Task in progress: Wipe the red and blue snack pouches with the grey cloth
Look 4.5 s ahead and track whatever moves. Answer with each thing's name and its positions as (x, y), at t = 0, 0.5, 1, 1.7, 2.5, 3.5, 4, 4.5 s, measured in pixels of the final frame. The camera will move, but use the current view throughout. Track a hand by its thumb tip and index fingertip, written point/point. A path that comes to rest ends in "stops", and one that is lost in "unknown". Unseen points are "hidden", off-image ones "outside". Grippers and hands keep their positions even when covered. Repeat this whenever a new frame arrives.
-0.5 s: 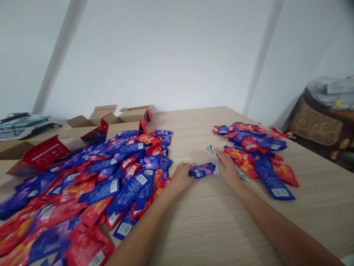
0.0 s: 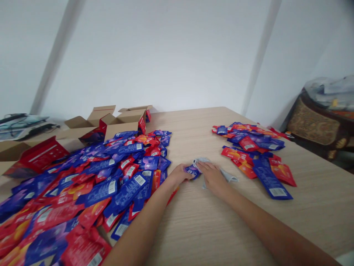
grey cloth: (214, 171) (204, 176) (217, 167) (213, 168) (209, 169) (210, 168) (205, 175) (220, 163)
blue snack pouch: (194, 171) (194, 168) (125, 125) hidden hidden hidden hidden hidden
red snack pouch: (233, 154) (233, 154) (233, 154) (234, 149) (189, 169) (192, 167) (196, 164) (197, 169)
left hand: (194, 177)/(194, 172) (193, 176)/(195, 171) (157, 142)/(151, 139) (229, 150)/(230, 151) (194, 172)/(194, 170) (193, 173)/(191, 174) (192, 177)/(191, 181) (186, 175)/(189, 169)
right hand: (206, 178)/(194, 165) (203, 179)/(189, 169) (211, 172)/(201, 163) unknown

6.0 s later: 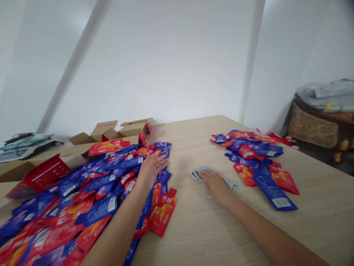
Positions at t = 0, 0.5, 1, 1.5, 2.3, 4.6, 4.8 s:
grey cloth: (213, 180) (206, 175) (228, 180) (205, 184) (225, 174) hidden (224, 178)
blue snack pouch: (275, 194) (275, 191) (234, 153) (188, 191) (194, 180) hidden hidden
red snack pouch: (246, 175) (246, 175) (246, 175) (246, 175) (246, 175) (235, 160) (203, 155)
left hand: (158, 153)/(159, 153) (265, 186)/(274, 172) (228, 158)/(229, 164) (194, 191)/(192, 194) (183, 186)/(189, 180) (229, 159)/(230, 162) (199, 152)/(201, 157)
right hand: (207, 183)/(198, 175) (201, 184)/(196, 175) (208, 179)/(201, 174) (199, 192)/(186, 185) (222, 170)/(215, 160) unknown

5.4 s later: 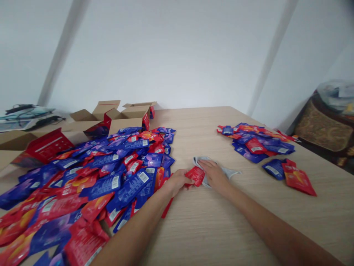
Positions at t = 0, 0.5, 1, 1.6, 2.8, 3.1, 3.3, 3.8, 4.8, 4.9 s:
grey cloth: (214, 171) (225, 170) (218, 174) (212, 175) hidden hidden (224, 170) (214, 177) (226, 166) (224, 169)
red snack pouch: (194, 177) (195, 169) (198, 176) (194, 179) (119, 139) stops
blue snack pouch: (249, 154) (249, 154) (249, 154) (249, 154) (248, 151) (238, 151) (219, 148) (196, 179) (202, 169) (203, 169)
left hand: (196, 183)/(195, 182) (192, 176)/(194, 173) (194, 181)/(194, 175) (198, 181)/(196, 182) (253, 161)/(249, 148) (234, 152)/(233, 153) (214, 150)/(213, 150) (203, 182)/(203, 181) (189, 174)/(191, 164) (190, 174)/(192, 167)
right hand: (204, 179)/(191, 168) (215, 169)/(206, 160) (207, 176)/(198, 165) (205, 179)/(194, 168) unknown

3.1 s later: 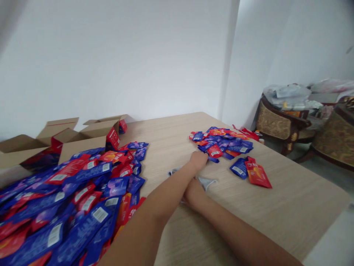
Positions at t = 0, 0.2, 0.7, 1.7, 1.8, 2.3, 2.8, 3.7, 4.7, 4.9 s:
grey cloth: hidden (197, 182) (187, 193) (198, 177) (197, 180) (185, 191) (195, 181) (198, 181) (187, 189) (192, 183)
blue snack pouch: (209, 157) (190, 158) (166, 202) (175, 187) (176, 186) (168, 199) (122, 157) hidden hidden hidden
red snack pouch: (215, 151) (215, 151) (215, 151) (215, 151) (215, 151) (215, 151) (215, 151) (203, 152) (164, 202) (166, 197)
left hand: (206, 159)/(206, 160) (186, 161)/(186, 161) (173, 203)/(174, 201) (161, 195)/(164, 183) (163, 195)/(165, 185) (169, 201)/(170, 192) (123, 166)/(120, 160) (201, 158)/(203, 156) (170, 197)/(170, 200) (170, 195)/(170, 194)

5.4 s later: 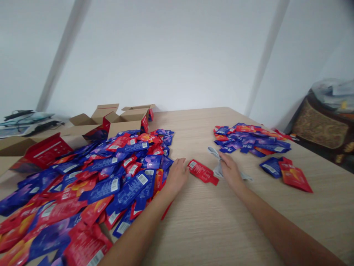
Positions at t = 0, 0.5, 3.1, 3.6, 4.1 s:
grey cloth: (225, 166) (205, 177) hidden (207, 176) (208, 174)
blue snack pouch: (229, 149) (229, 149) (234, 145) (205, 165) (200, 166)
left hand: (187, 170)/(189, 161) (191, 175)/(189, 167) (221, 151)/(222, 154) (197, 174)/(197, 179) (197, 177)/(196, 179)
right hand: (221, 162)/(214, 153) (203, 182)/(191, 168) unknown

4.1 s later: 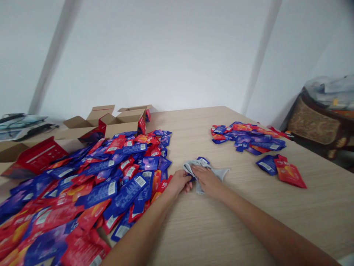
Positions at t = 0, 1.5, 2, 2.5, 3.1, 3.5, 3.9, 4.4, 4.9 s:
grey cloth: (206, 174) (209, 169) (213, 168) (214, 170) (217, 171) (218, 169) (230, 160) (208, 174) (228, 161)
blue snack pouch: (198, 166) (193, 170) (196, 171) (148, 141) hidden hidden hidden hidden hidden
blue snack pouch: hidden (220, 138) (220, 138) (220, 138) (221, 136) (218, 136) (201, 162) (196, 170) (203, 169)
left hand: (195, 177)/(194, 180) (188, 173)/(190, 170) (191, 177)/(191, 179) (152, 144)/(152, 146) (219, 145)/(217, 141) (215, 140)/(216, 140) (200, 165)/(200, 165) (198, 179)/(197, 180) (189, 172)/(193, 170)
right hand: (200, 177)/(190, 168) (200, 172)/(193, 162) (206, 170)/(198, 160) (208, 170)/(199, 162) (200, 171)/(194, 164) (202, 170)/(196, 163) (227, 155)/(222, 149) (203, 178)/(192, 167) (224, 158)/(217, 151)

